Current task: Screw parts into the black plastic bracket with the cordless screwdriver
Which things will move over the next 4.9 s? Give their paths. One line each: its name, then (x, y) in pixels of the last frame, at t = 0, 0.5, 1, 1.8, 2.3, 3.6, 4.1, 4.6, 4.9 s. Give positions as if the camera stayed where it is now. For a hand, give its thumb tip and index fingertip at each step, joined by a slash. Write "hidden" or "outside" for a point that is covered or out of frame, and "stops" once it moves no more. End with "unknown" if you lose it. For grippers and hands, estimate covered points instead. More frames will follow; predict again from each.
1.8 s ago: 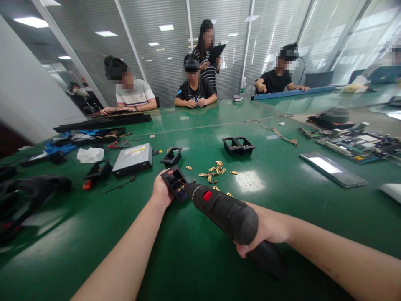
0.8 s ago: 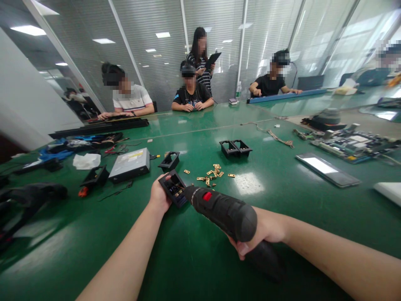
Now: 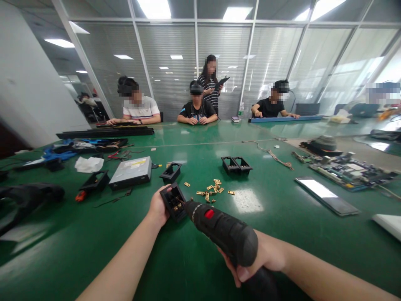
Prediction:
right hand: (240, 289)/(224, 259) (241, 292)/(227, 265) (238, 296)/(232, 272) (239, 292)/(235, 272) (241, 289)/(229, 264) (244, 281)/(219, 247) (242, 285)/(221, 253) (242, 285)/(222, 253) (241, 287)/(236, 268)

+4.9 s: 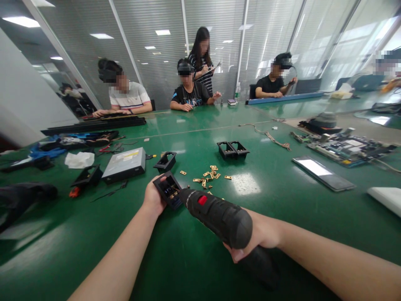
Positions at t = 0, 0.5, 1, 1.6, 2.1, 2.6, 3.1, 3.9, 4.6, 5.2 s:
right hand: (235, 267)/(230, 250) (234, 267)/(234, 252) (235, 267)/(232, 251) (235, 270)/(230, 250) (235, 269)/(208, 232) (237, 263)/(218, 236) (237, 264)/(220, 239) (236, 265)/(207, 226) (237, 265)/(202, 215) (236, 262)/(210, 227)

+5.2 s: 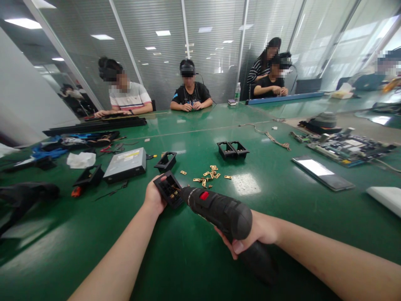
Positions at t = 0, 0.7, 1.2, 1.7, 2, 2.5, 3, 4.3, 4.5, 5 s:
black cordless screwdriver with red switch: (227, 216) (225, 220) (226, 220) (227, 218) (226, 219) (224, 219) (232, 206) (237, 212) (236, 212) (237, 215)
left hand: (165, 177)/(169, 177) (166, 177)/(169, 175) (165, 177)/(169, 176) (166, 178)/(169, 176) (165, 177)/(168, 174) (166, 178)/(168, 176) (166, 178)/(168, 175) (172, 176)/(179, 176) stops
right hand: (235, 259)/(209, 225) (233, 267)/(227, 250) (233, 266)/(231, 251) (235, 264)/(208, 228) (233, 264)/(205, 225) (233, 265)/(214, 240) (228, 237)/(211, 213) (234, 245)/(222, 225) (232, 246)/(223, 224) (233, 249)/(235, 231)

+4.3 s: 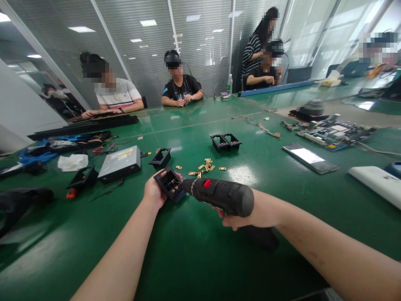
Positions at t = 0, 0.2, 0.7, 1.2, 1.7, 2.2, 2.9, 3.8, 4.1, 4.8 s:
right hand: (226, 228)/(216, 212) (225, 229)/(216, 211) (225, 231)/(228, 216) (224, 231)/(222, 218) (224, 229)/(224, 220) (225, 229)/(223, 218) (226, 231)/(223, 218) (225, 231)/(224, 216) stops

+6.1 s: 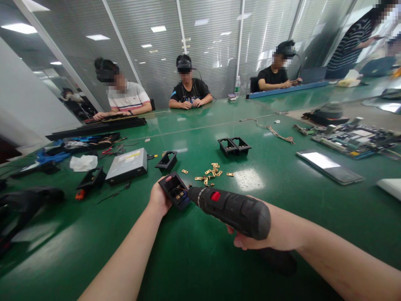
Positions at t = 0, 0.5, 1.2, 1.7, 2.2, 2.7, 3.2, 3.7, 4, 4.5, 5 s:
right hand: (237, 251)/(225, 224) (239, 252)/(229, 230) (237, 250)/(232, 223) (237, 252)/(228, 225) (236, 254)/(233, 231) (237, 253)/(232, 229) (236, 252)/(231, 228) (236, 252)/(230, 230) (236, 252)/(236, 234) (234, 254)/(226, 230) (235, 259)/(234, 241)

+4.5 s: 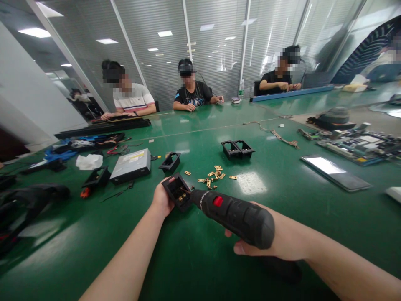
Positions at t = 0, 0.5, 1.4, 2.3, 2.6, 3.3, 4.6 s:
black cordless screwdriver with red switch: (244, 222) (244, 224) (246, 222) (243, 226) (243, 227) (238, 230) (237, 234)
right hand: (237, 258)/(230, 234) (238, 263)/(237, 245) (240, 258)/(246, 243) (239, 267)/(244, 249) (240, 267)/(246, 245) (239, 271)/(241, 245) (240, 270)/(240, 247)

